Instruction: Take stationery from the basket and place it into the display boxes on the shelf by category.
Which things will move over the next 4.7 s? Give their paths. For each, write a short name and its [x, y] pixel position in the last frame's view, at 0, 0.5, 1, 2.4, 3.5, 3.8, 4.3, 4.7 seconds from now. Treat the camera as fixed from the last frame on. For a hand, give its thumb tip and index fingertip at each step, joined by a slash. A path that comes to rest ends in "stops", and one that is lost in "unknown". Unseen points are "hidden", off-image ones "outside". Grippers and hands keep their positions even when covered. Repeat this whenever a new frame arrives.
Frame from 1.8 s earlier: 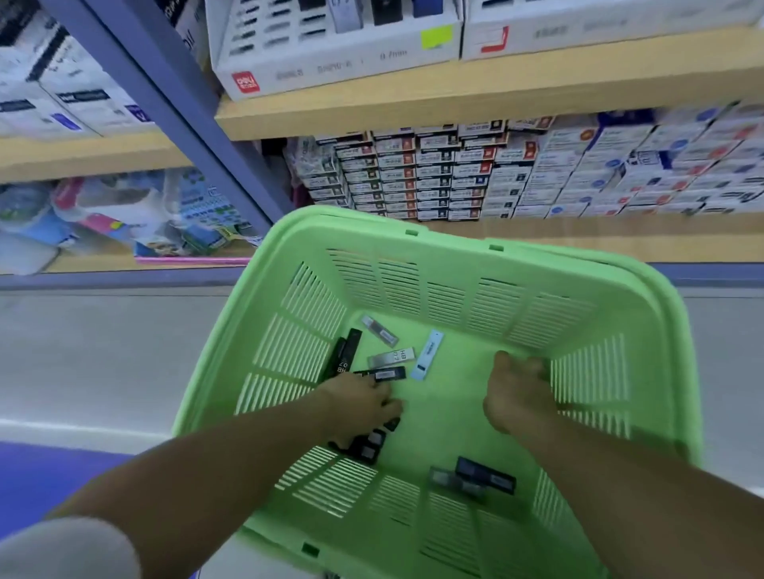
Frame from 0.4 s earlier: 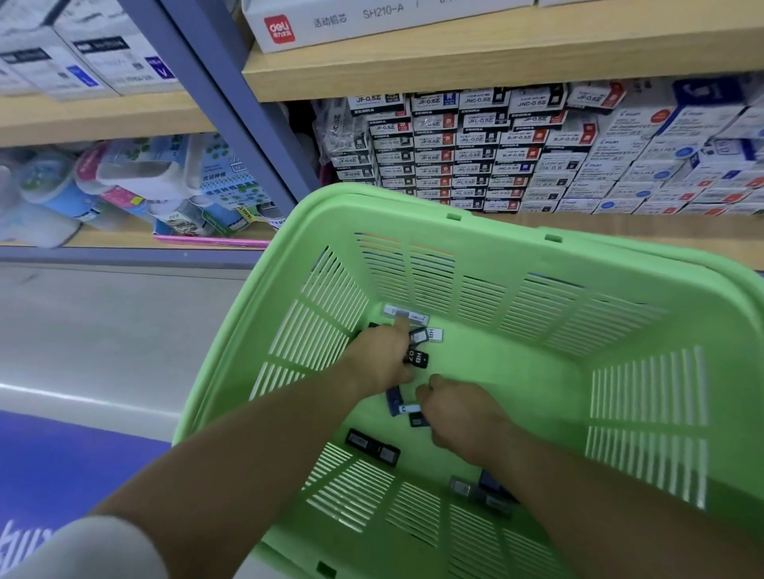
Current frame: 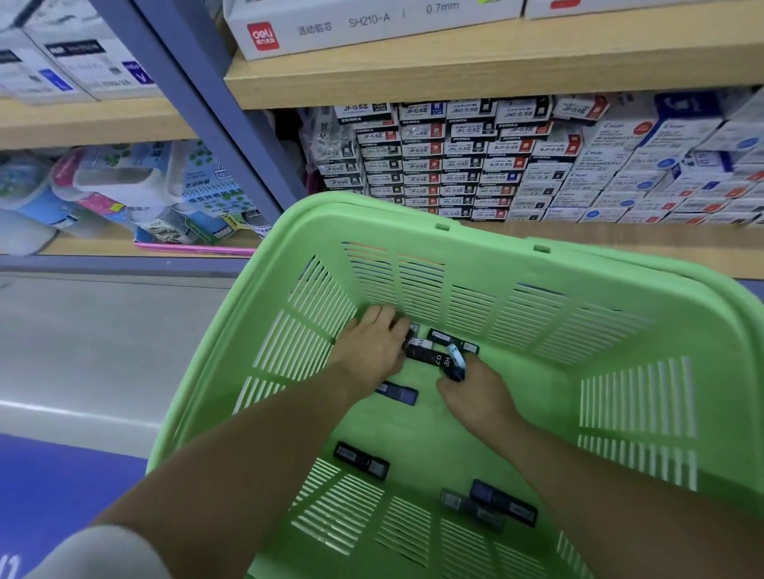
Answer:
silver HB 0.7 lead case: [413, 345] [410, 344] hidden outside outside hidden hidden hidden
light blue lead case: [456, 356] [443, 358] [431, 325] outside hidden hidden hidden hidden
left hand: [404, 349]/[404, 313] [401, 352]/[386, 338] [403, 338]/[393, 338] outside unknown
right hand: [444, 378]/[453, 381] [441, 373]/[452, 355] [410, 358]/[410, 358] outside outside unknown

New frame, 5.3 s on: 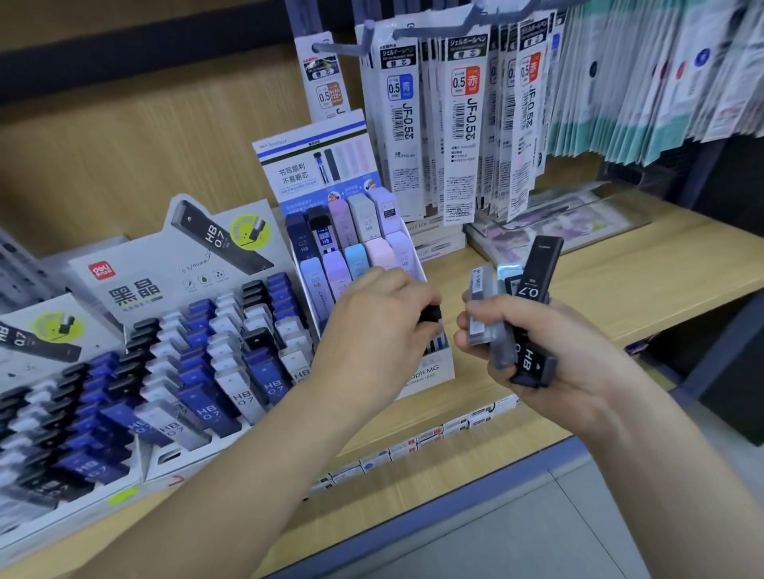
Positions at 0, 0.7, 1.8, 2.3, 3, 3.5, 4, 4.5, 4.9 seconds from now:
silver HB 0.7 lead case: [481, 302] [428, 341] [252, 331] outside outside outside outside stops
black HB 0.7 lead case: [537, 271] [476, 280] [294, 335] outside outside outside outside outside outside
black HB 0.7 lead case: [531, 362] [493, 378] [357, 429] outside outside outside outside outside outside
silver HB 0.7 lead case: [503, 343] hidden [320, 408] outside outside outside outside outside outside
dark blue HB 0.7 lead case: hidden hidden hidden [110, 520] outside [67, 567] [56, 564] hidden hidden
light blue lead case: [510, 273] [453, 276] hidden [55, 498] [16, 577] [19, 551] [39, 519] [58, 487] [53, 493]
left hand: [438, 325]/[432, 305] [452, 383]/[432, 308] [207, 326]/[237, 318] outside outside outside [21, 490]/[31, 507] outside outside
right hand: [462, 310]/[463, 302] [423, 296]/[403, 312] [288, 332]/[299, 345] outside/[22, 555] outside outside outside outside/[27, 518] outside/[17, 536]

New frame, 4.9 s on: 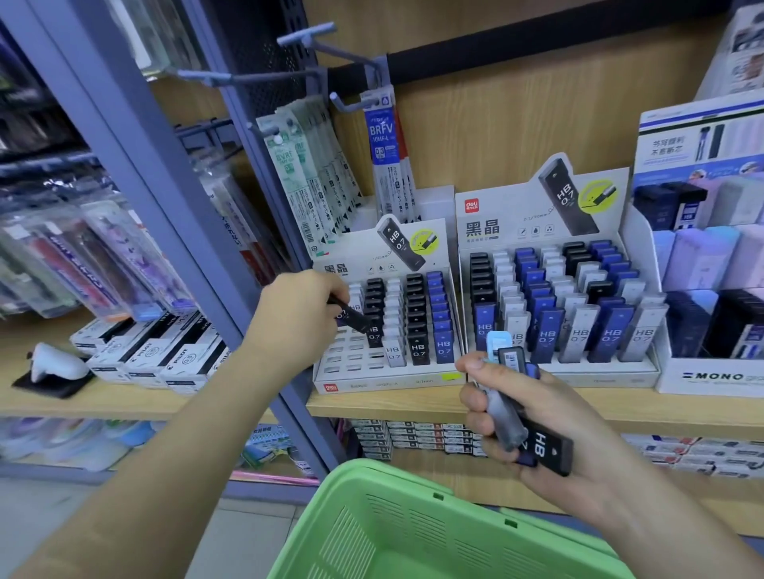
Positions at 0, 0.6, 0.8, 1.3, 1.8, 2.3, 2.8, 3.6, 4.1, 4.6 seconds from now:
black HB 0.7 lead case: [351, 315] [370, 341] [364, 341] [374, 343] [374, 334] stops
black HB 0.7 lead case: [543, 446] [533, 447] [532, 449] [519, 444] [518, 396] [486, 345] [360, 349] [367, 351] stops
silver HB 0.7 lead case: [504, 415] [490, 413] [491, 413] [486, 405] [548, 363] [536, 391] [501, 372] [466, 388] [336, 286] [350, 315]
black HB 0.7 lead case: [512, 364] [503, 372] [504, 370] [509, 366] [527, 351] [547, 335] [526, 362] [504, 386] [501, 403] [481, 391]
dark blue HB 0.7 lead case: hidden hidden hidden hidden hidden [558, 386] [543, 398] [526, 407] [519, 415] [518, 417]
light blue lead case: [499, 344] [496, 351] [497, 350] [507, 344] [627, 298] [543, 302] [517, 323] [488, 338] [489, 349] [488, 352]
left hand: [328, 300]/[342, 296] [333, 326]/[378, 313] [338, 324]/[377, 311] [370, 313]/[380, 313] [532, 432]/[508, 377] [480, 378]/[484, 314] [343, 337]/[348, 324] [440, 332]/[447, 336] [302, 265]/[317, 254] [327, 312]/[341, 307]
right hand: [459, 367]/[454, 365] [458, 368]/[437, 373] [457, 367]/[440, 373] [461, 351]/[450, 361] [571, 287]/[564, 304] [473, 347]/[478, 334] [477, 362]/[461, 348] [453, 388]/[439, 374] [459, 382]/[450, 380] [458, 377]/[436, 373]

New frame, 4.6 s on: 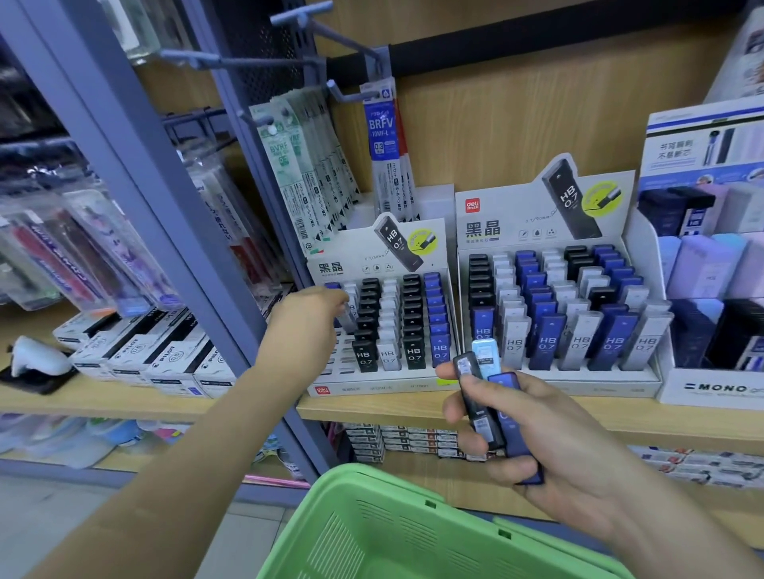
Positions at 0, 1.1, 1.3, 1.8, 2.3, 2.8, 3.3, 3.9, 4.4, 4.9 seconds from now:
black HB 0.7 lead case: [479, 400] [487, 378] [475, 347] [351, 296] [330, 330] [314, 356] [320, 360] stops
dark blue HB 0.7 lead case: [517, 427] [529, 420] [540, 394] [497, 413] [483, 400] [475, 409] [459, 395] [357, 304] [333, 314] [332, 318]
light blue lead case: [487, 358] [498, 371] [516, 339] [475, 352] [478, 355] [469, 365] [472, 384] [480, 394] [482, 399] [474, 395]
left hand: [320, 311]/[335, 306] [449, 374]/[447, 368] [452, 366]/[448, 369] [333, 282]/[343, 267] [290, 307]/[315, 294] [274, 332]/[299, 323] [295, 343]/[317, 335] [339, 288]/[349, 276] [312, 298]/[329, 296] [299, 303]/[321, 300]
right hand: [455, 384]/[432, 379] [486, 335]/[444, 364] [480, 357]/[474, 366] [461, 408]/[437, 379] [458, 378]/[435, 379] [449, 392]/[427, 397] [443, 412]/[416, 396] [451, 376]/[433, 391] [458, 385]/[436, 405] [458, 387]/[427, 390]

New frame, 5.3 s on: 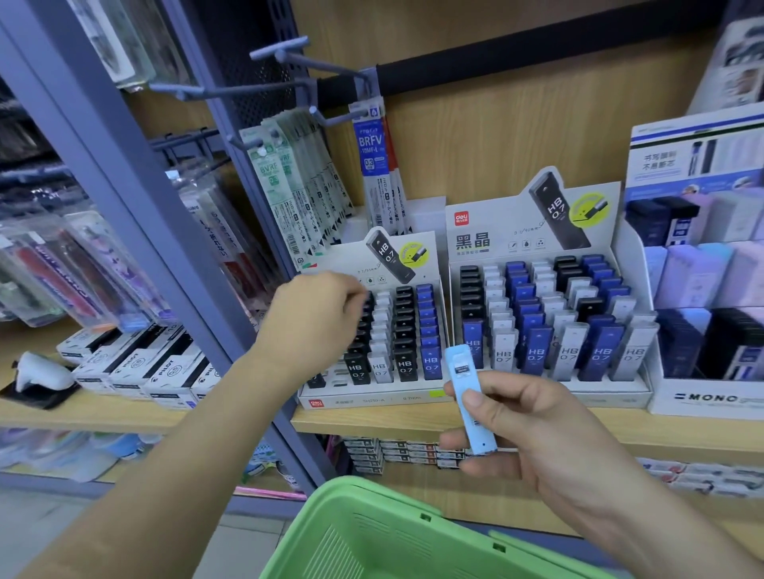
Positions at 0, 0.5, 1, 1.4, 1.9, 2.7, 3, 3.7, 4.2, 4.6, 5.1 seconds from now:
light blue lead case: [470, 400] [644, 341] [734, 255] [722, 247] [712, 263] [709, 268] [709, 268] hidden hidden hidden hidden
left hand: [356, 294]/[357, 308] [628, 309]/[633, 290] [726, 221]/[738, 208] [735, 222]/[748, 203] [734, 233]/[733, 224] [605, 377]/[632, 397] outside outside outside outside outside
right hand: [459, 399]/[442, 398] [641, 350]/[640, 344] outside [752, 367]/outside [763, 381]/outside [724, 391]/[745, 383] outside outside outside outside outside

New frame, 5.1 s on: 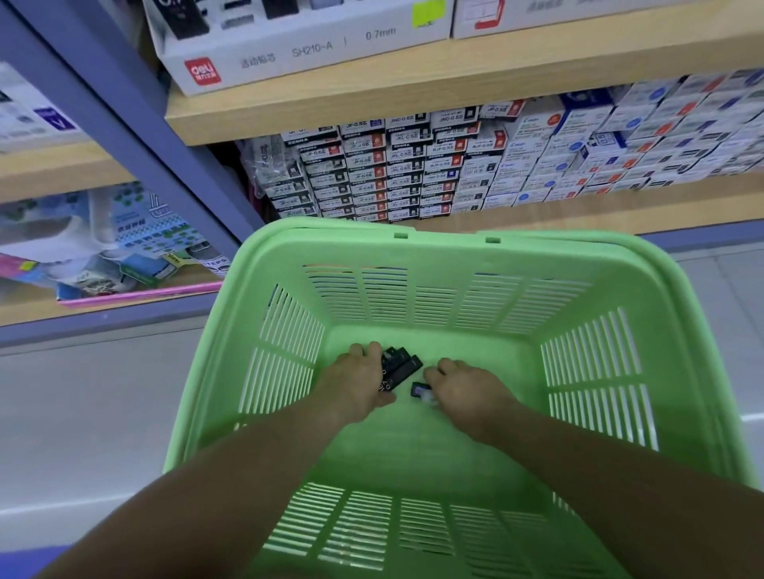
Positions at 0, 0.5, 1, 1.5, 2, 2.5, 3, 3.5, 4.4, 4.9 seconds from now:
black HB 0.7 lead case: [392, 362] [411, 357] [391, 330] hidden hidden hidden outside outside outside outside
black HB 0.7 lead case: [402, 371] [423, 363] hidden hidden hidden hidden hidden hidden hidden hidden
bunch of blue, black and silver lead cases: [425, 392] [447, 396] [430, 368] [595, 27] hidden outside outside outside hidden outside
left hand: [395, 396]/[376, 361] [396, 383]/[386, 365] [424, 367]/[410, 368] [373, 12]/outside unknown
right hand: [439, 388]/[429, 375] [427, 377]/[426, 378] [377, 319]/[381, 334] outside/[342, 55] outside outside outside outside outside outside

